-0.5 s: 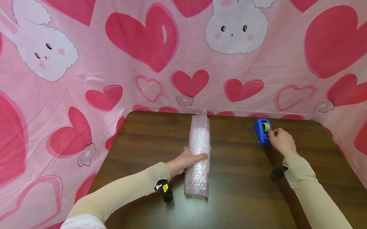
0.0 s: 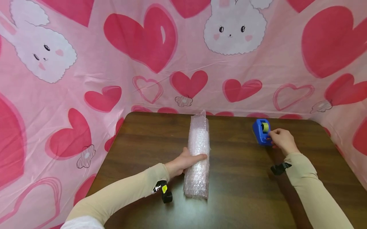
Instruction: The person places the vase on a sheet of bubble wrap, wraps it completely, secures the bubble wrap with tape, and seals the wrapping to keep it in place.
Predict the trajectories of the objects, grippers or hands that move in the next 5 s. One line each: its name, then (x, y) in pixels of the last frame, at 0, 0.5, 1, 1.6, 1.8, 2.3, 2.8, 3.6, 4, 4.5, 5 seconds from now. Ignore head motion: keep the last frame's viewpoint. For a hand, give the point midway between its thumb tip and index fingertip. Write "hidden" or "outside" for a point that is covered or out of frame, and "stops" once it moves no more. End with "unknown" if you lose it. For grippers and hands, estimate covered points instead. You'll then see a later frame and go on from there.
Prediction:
right hand: (273, 134) (279, 128) (271, 126) (271, 128) (271, 130) (275, 131) (274, 125) (277, 123) (279, 120) (270, 121) (272, 121)

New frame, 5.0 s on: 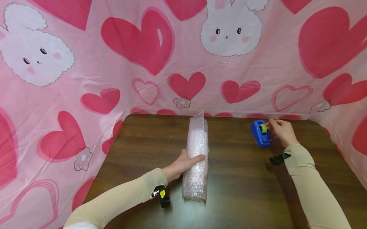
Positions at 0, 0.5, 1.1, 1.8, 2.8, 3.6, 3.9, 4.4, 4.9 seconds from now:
right hand: (271, 122) (271, 128) (271, 136) (269, 138) (276, 141) (277, 138) (273, 139) (274, 144) (271, 147)

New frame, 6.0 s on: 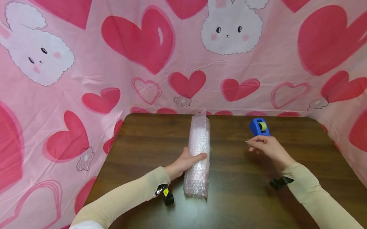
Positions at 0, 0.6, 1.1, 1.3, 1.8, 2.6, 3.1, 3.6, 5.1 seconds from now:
strip of clear tape: (247, 141) (245, 147) (235, 143) (232, 139) (228, 141) (214, 141) (208, 138) (206, 141) (212, 142)
left hand: (196, 152) (196, 152) (197, 152) (196, 152) (196, 152) (204, 146) (201, 147) stops
right hand: (250, 144) (241, 140) (236, 142) (234, 141) (228, 141) (216, 141) (208, 141) (206, 145) (216, 143)

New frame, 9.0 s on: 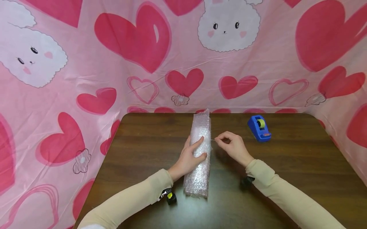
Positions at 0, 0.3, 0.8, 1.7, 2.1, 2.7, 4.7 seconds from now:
right hand: (216, 141) (217, 141) (217, 139) (218, 142) (219, 141) (220, 135) unknown

